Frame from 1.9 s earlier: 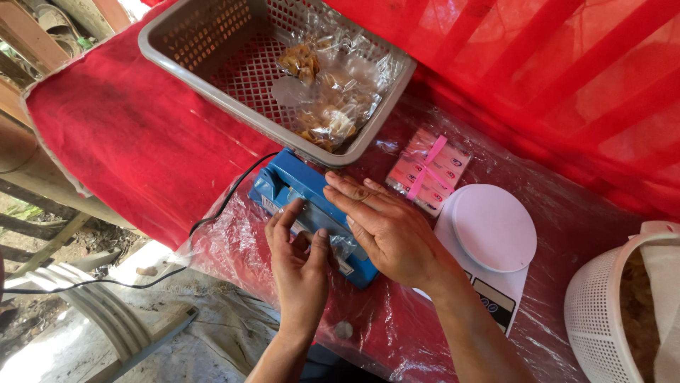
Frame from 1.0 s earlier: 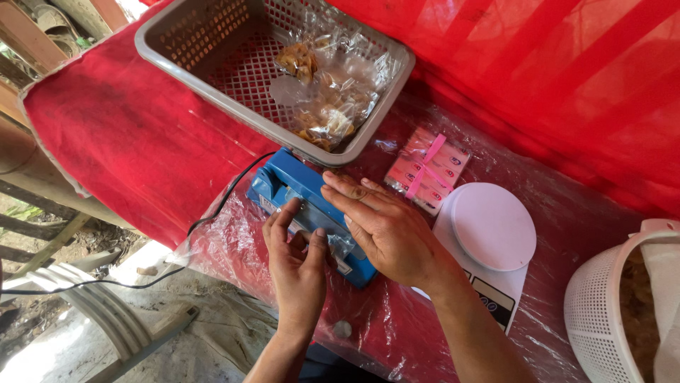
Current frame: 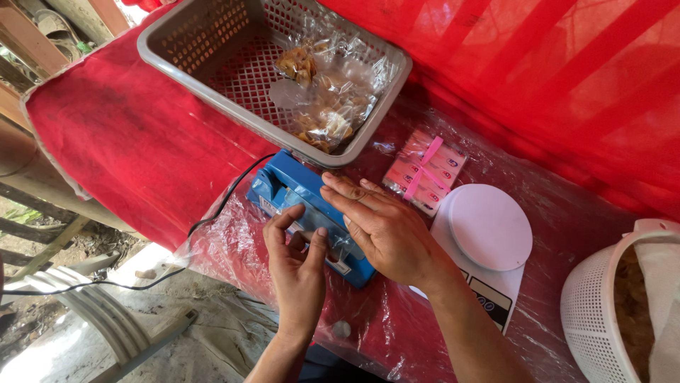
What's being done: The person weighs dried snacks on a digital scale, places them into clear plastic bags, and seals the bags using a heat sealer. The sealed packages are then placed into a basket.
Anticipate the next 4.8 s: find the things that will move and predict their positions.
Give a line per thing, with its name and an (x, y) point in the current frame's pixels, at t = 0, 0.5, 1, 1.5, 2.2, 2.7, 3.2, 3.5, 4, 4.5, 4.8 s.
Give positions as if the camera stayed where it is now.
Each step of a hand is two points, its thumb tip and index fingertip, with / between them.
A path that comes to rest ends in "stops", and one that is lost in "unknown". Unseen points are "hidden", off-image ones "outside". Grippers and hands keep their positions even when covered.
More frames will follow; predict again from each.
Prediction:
clear plastic bag filled with snacks: (321, 226) (321, 226) (350, 227) (490, 260) (529, 232) (520, 232) (518, 231) (513, 232) (507, 231) (473, 249) (440, 253)
left hand: (323, 232)/(300, 209) (323, 233)/(301, 207) (348, 230)/(326, 202) (489, 242)/(514, 216) (511, 235)/(515, 219) (511, 228)/(511, 219) (508, 225)/(507, 219) (502, 218)/(507, 221) (478, 207)/(482, 211) (447, 237)/(436, 226) (407, 274)/(434, 252)
right hand: (346, 218)/(325, 188) (344, 219)/(326, 186) (421, 201)/(413, 170) (503, 288)/(468, 254) (520, 247)/(523, 229) (521, 238)/(521, 227) (520, 232)/(514, 226) (522, 234)/(518, 227) (556, 228)/(547, 229) (510, 235)/(486, 223) (457, 222)/(438, 216)

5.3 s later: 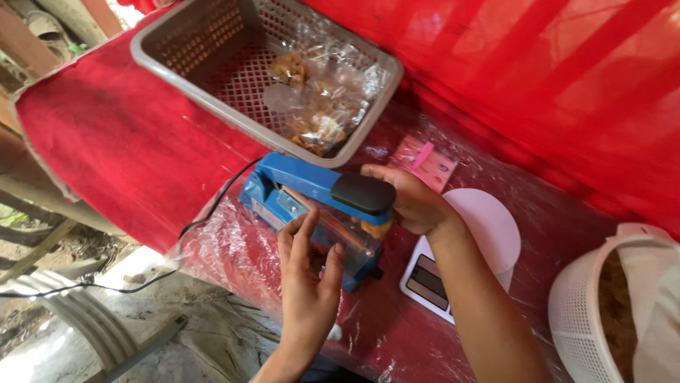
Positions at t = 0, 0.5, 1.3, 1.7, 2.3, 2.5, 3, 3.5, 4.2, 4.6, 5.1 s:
clear plastic bag filled with snacks: (356, 230) (335, 232) (329, 234) (321, 232) stops
left hand: (339, 248)/(316, 209) (328, 246)/(295, 211) stops
right hand: (361, 190)/(352, 185) (352, 189)/(339, 177) (319, 172)/(310, 134) (338, 206)/(309, 187) (346, 219)/(315, 193) stops

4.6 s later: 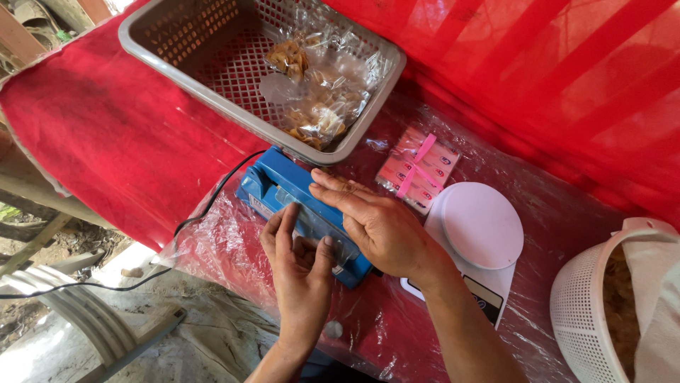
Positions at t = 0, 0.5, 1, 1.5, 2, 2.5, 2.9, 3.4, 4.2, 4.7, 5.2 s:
right hand: (347, 216)/(316, 188) (347, 213)/(315, 187) (340, 188)/(317, 163) (337, 179)/(315, 157) (333, 193)/(312, 169) (335, 217)/(313, 186) (338, 218)/(315, 185) (333, 223)/(317, 188) (339, 228)/(318, 195) stops

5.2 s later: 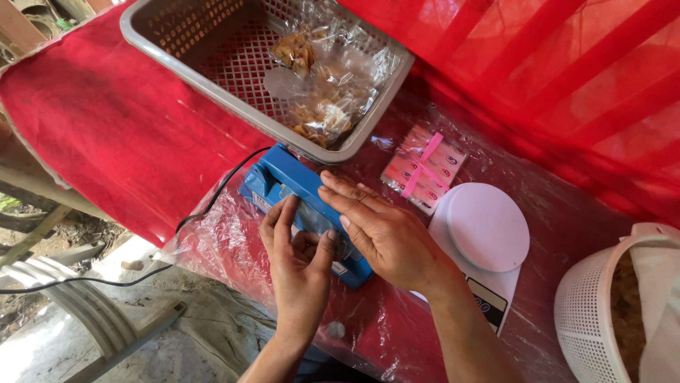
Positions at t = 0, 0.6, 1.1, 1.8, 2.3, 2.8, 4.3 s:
blue heat sealer: (305, 211) (305, 211) (305, 211) (306, 210) (307, 210) (306, 211) (318, 204)
clear plastic bag filled with snacks: (316, 219) (315, 221) (314, 220) (315, 219) (317, 219) (315, 218) (551, 231)
left hand: (332, 234)/(296, 197) (332, 234)/(296, 197) (333, 234)/(296, 196) (333, 234)/(296, 196) (333, 234)/(297, 196) (333, 233)/(297, 196) (543, 260)/(537, 229)

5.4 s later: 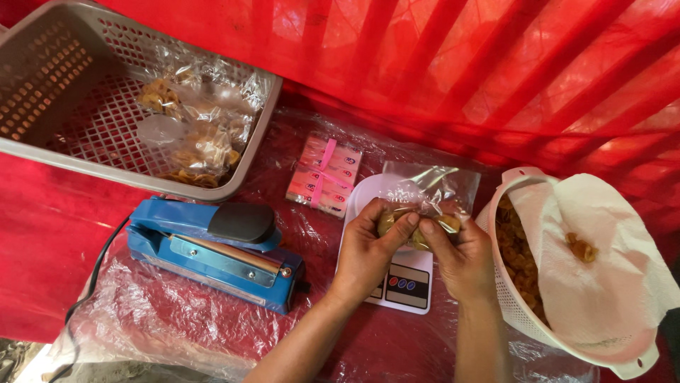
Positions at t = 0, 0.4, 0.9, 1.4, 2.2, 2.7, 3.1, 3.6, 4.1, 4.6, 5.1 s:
clear plastic bag filled with snacks: (425, 211) (415, 208) (303, 70) (138, 76) (169, 110) stops
small clear plastic bag: hidden hidden hidden hidden hidden (330, 175) (370, 161) (417, 236) (416, 243) (416, 262) (425, 245)
left hand: (413, 217)/(414, 210) (403, 216)/(405, 211) (389, 265)/(382, 241) (319, 212)/(307, 187) (363, 259)/(356, 220) (378, 276)/(381, 252) (372, 242)/(337, 216) (383, 241)/(385, 231) (436, 262)/(392, 213) (404, 267)/(396, 230) (411, 259)/(414, 225)
right hand: (430, 225)/(426, 212) (421, 223)/(417, 210) (335, 76)/(332, 73) (156, 67)/(153, 64) (283, 106)/(290, 109) (306, 169)/(304, 157) (406, 165)/(401, 164) (449, 244)/(435, 237) (433, 257)/(433, 253) (435, 270)/(441, 278) (438, 261)/(449, 263)

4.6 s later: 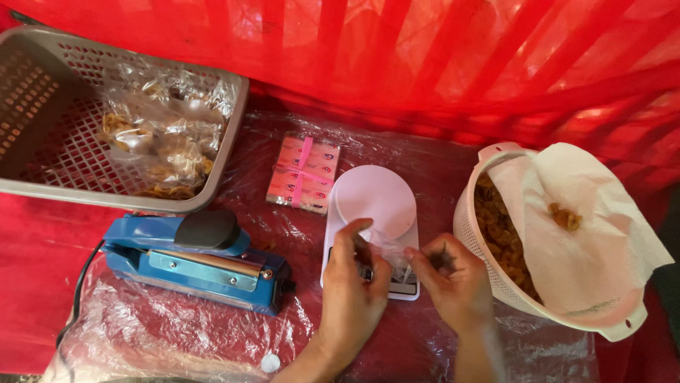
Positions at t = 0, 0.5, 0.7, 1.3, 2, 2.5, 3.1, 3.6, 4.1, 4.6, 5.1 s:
small clear plastic bag: (390, 251) (396, 233) (398, 233) (414, 242) (431, 247) (435, 246) (446, 237) (447, 239) (444, 244) (443, 249) (440, 238)
pinch of dried snack pieces: hidden hidden hidden hidden hidden (496, 224) (527, 199) (450, 226) (443, 247) (437, 265) hidden
left hand: (377, 258)/(365, 222) (383, 248)/(382, 215) (398, 241)/(389, 233) (390, 255)/(404, 227) (403, 252)/(419, 233) (406, 249)/(422, 231) (440, 239)/(443, 216) (437, 240)/(448, 211) (431, 222)/(428, 224) (417, 240)/(440, 221) (417, 234)/(432, 221)
right hand: (410, 256)/(417, 263) (411, 247)/(421, 248) (410, 241)/(421, 244) (452, 242)/(457, 237) (480, 241)/(464, 222) (492, 234)/(488, 217) (533, 206)/(526, 194) (444, 237)/(445, 223) (460, 260)/(458, 254) (495, 248)/(481, 229) (479, 250)/(467, 225)

